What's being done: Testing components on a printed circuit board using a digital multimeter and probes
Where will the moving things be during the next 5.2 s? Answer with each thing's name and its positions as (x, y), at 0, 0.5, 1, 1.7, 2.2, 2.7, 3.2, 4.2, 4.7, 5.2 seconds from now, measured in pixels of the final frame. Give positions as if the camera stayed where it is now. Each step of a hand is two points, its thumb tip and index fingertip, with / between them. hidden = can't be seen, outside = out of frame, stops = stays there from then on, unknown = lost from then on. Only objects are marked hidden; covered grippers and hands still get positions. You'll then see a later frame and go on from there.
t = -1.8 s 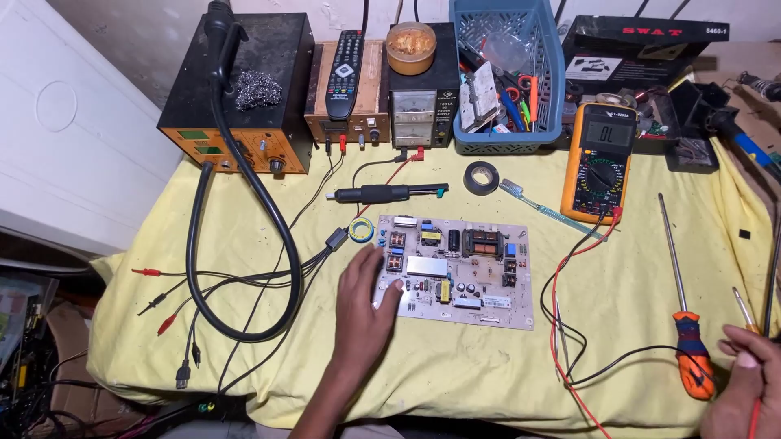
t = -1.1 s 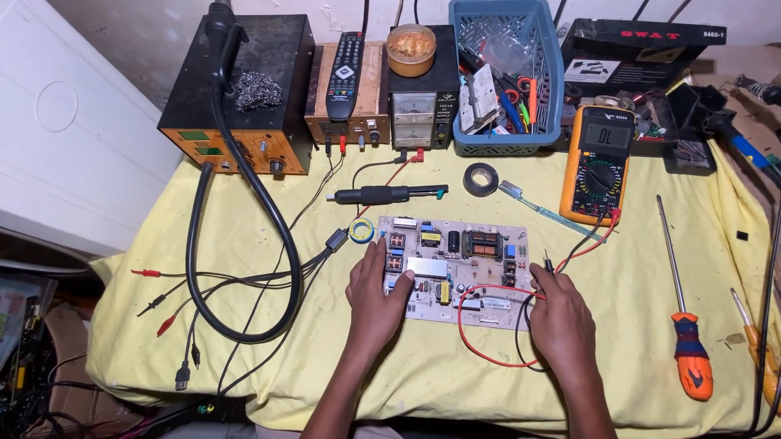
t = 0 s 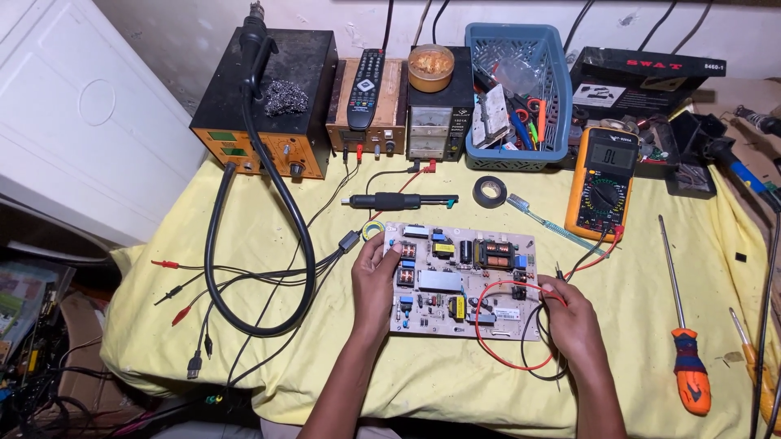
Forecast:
printed circuit board: (463, 282) (463, 271) (464, 258) (448, 267) (448, 266) (446, 274) (445, 277) (449, 272) stops
red multimeter probe: (552, 296) (570, 304) (582, 301) (648, 315) (698, 325) (750, 435) (690, 427) (589, 416) (571, 414) (492, 435)
black multimeter probe: (560, 277) (578, 275) (584, 267) (550, 275) (685, 308) (750, 402) (620, 417) (633, 410) (611, 424) (661, 438)
left hand: (398, 246)/(393, 232) (389, 241)/(376, 211) (350, 249)/(378, 249) (384, 268)/(368, 249) (381, 264)/(379, 243) (381, 277)/(377, 252) (383, 282)/(368, 260) (522, 425)/(528, 426) outside outside/(504, 433)
right hand: (549, 292)/(538, 279) (553, 289)/(553, 279) (559, 309)/(555, 262) (540, 293)/(525, 271) (648, 299)/(647, 286) (754, 386)/(715, 334) outside/(563, 423) (607, 426)/(608, 395) outside/(575, 411) outside/(638, 409)

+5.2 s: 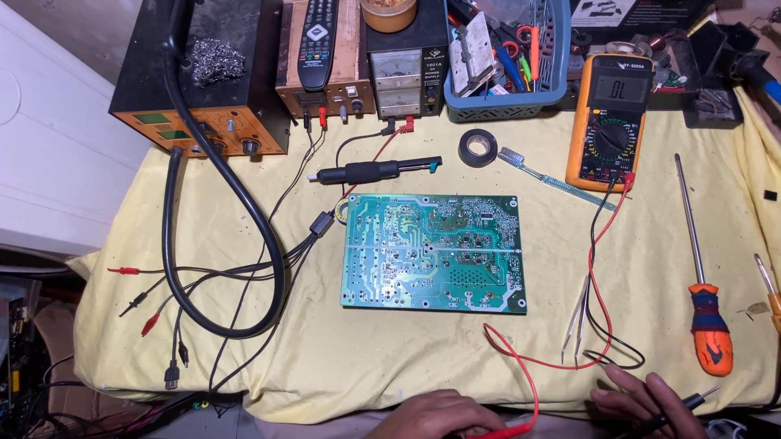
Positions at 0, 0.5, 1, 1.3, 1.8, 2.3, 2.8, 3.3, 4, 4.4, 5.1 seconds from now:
red multimeter probe: (491, 434) (410, 356) (400, 366) (401, 338) (401, 319) (406, 310) (405, 310) (402, 313) (413, 336) stops
black multimeter probe: (677, 411) (695, 398) (628, 402) (652, 389) (606, 387) (560, 340) (647, 363) (631, 352) (613, 338) (616, 313) (614, 303)
left hand: outside/(504, 428) (417, 365)/(428, 357) (414, 357)/(419, 345) (404, 351)/(418, 348) (411, 324)/(416, 316) (417, 315)/(420, 307) (417, 314)/(418, 306) (414, 318)/(415, 310) (430, 336)/(434, 326) (429, 343)/(435, 334) (430, 339)/(435, 333)
right hand: outside/(651, 379) (664, 402)/(673, 365) (644, 416)/(619, 370) (648, 401)/(644, 383) (609, 415)/(594, 362) (574, 358)/(548, 330) (647, 373)/(669, 373) (759, 424)/(753, 400) (592, 341)/(589, 337) (593, 302)/(600, 319) (590, 302)/(593, 302)

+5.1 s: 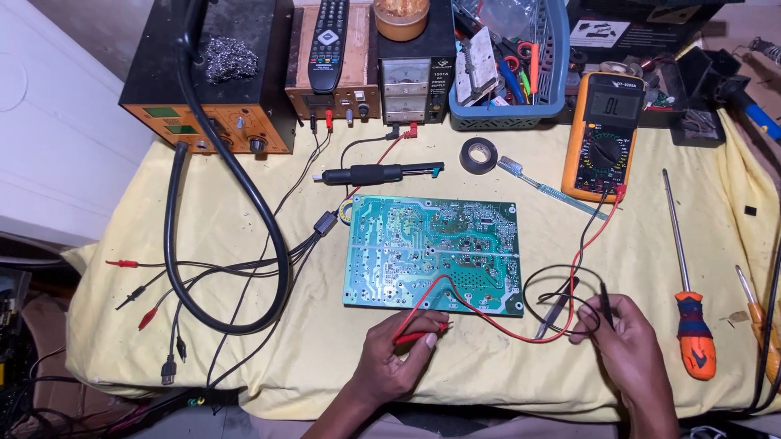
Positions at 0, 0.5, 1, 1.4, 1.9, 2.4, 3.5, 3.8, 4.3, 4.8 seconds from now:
red multimeter probe: (421, 334) (421, 335) (418, 337) (417, 343) (399, 320) (430, 331) (432, 326) stops
black multimeter probe: (607, 307) (583, 295) (600, 289) (677, 254) (697, 244) (577, 353) (500, 332) stops
dark metal tweezers: (554, 312) (555, 299) (587, 295) (648, 268) (626, 254) stops
left hand: (434, 336)/(439, 330) (432, 337)/(437, 331) (431, 338)/(436, 332) (430, 341)/(437, 336) (414, 328)/(426, 316) (438, 337)/(448, 318) (449, 325)/(457, 306) stops
right hand: (583, 306)/(586, 306) (547, 297)/(574, 323) (586, 288)/(593, 304) (658, 250)/(667, 272) (687, 246)/(690, 235) (557, 334)/(547, 307) (481, 324)/(484, 316) stops

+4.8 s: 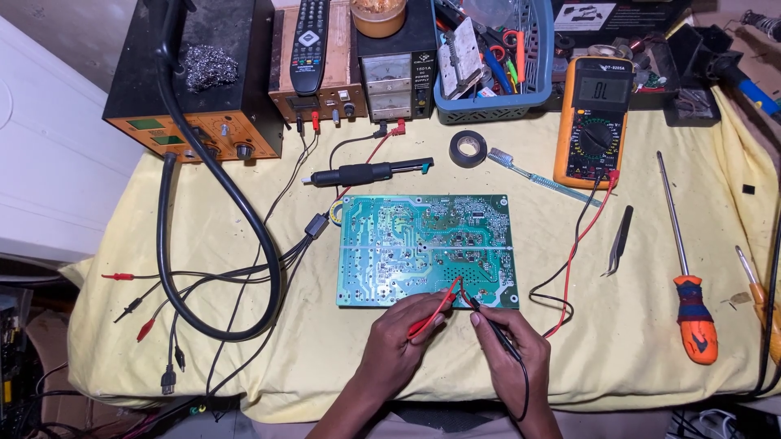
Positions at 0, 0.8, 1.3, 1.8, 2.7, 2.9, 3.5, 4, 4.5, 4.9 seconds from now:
red multimeter probe: (426, 322) (411, 309) stops
black multimeter probe: (494, 328) (512, 328) (513, 328) (511, 327) (513, 346) (477, 342) (471, 333) (510, 329) stops
left hand: (440, 319)/(450, 301) (421, 312)/(427, 292) (424, 310)/(431, 300) stops
right hand: (476, 321)/(478, 312) (496, 317)/(499, 314) (496, 317)/(500, 314) (496, 317)/(499, 314) (493, 332)/(500, 328) (459, 333)/(462, 327) (450, 327)/(452, 316) (495, 315)/(498, 314) stops

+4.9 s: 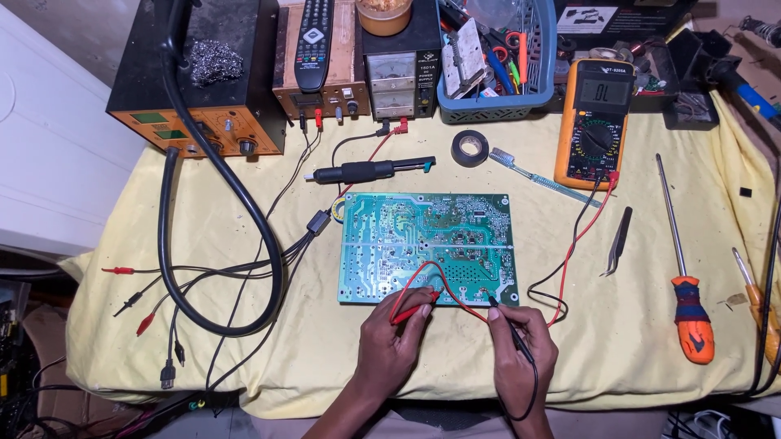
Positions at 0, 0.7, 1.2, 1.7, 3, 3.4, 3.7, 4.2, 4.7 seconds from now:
red multimeter probe: (415, 309) (416, 309) (417, 309) (416, 288) (417, 283) (416, 282) (417, 282) (426, 291) (511, 355)
black multimeter probe: (511, 328) (513, 328) (513, 328) (513, 303) (509, 301) (509, 300) (509, 300) (526, 304) (547, 357)
left hand: (424, 309)/(433, 300) (425, 309)/(434, 300) (425, 309)/(433, 301) (426, 288)/(432, 276) (427, 282)/(433, 268) (427, 283)/(432, 266) (427, 283)/(432, 266) (439, 293)/(447, 276) (514, 362)/(521, 333)
right hand: (495, 313)/(499, 313) (496, 314)/(498, 314) (496, 314)/(499, 314) (503, 296)/(502, 285) (500, 294)/(498, 281) (498, 295)/(496, 281) (499, 294)/(497, 281) (510, 311)/(503, 289) (531, 363)/(531, 333)

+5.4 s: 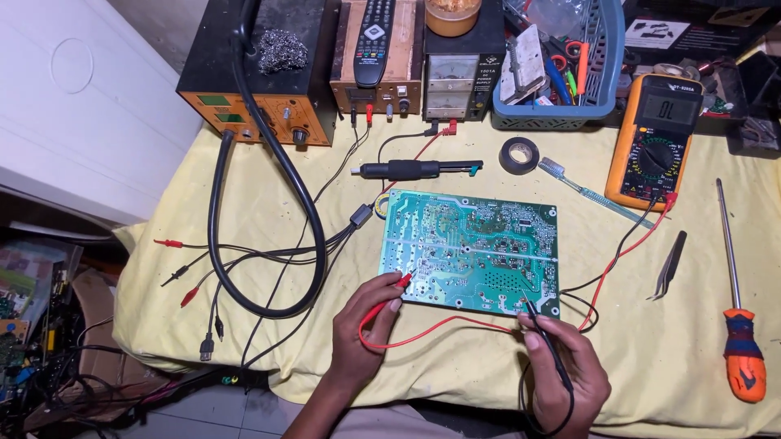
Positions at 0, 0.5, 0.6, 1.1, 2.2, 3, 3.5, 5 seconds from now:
black multimeter probe: (548, 341) (523, 330) (523, 334) (466, 321) (466, 331) stops
left hand: (396, 304)/(403, 294) (382, 305)/(387, 297) (388, 307)/(394, 300) (399, 311)/(402, 301) stops
right hand: (529, 338)/(537, 322) (514, 334)/(509, 314) (516, 336)/(509, 315) (464, 321)/(452, 306) (465, 328)/(451, 311) stops

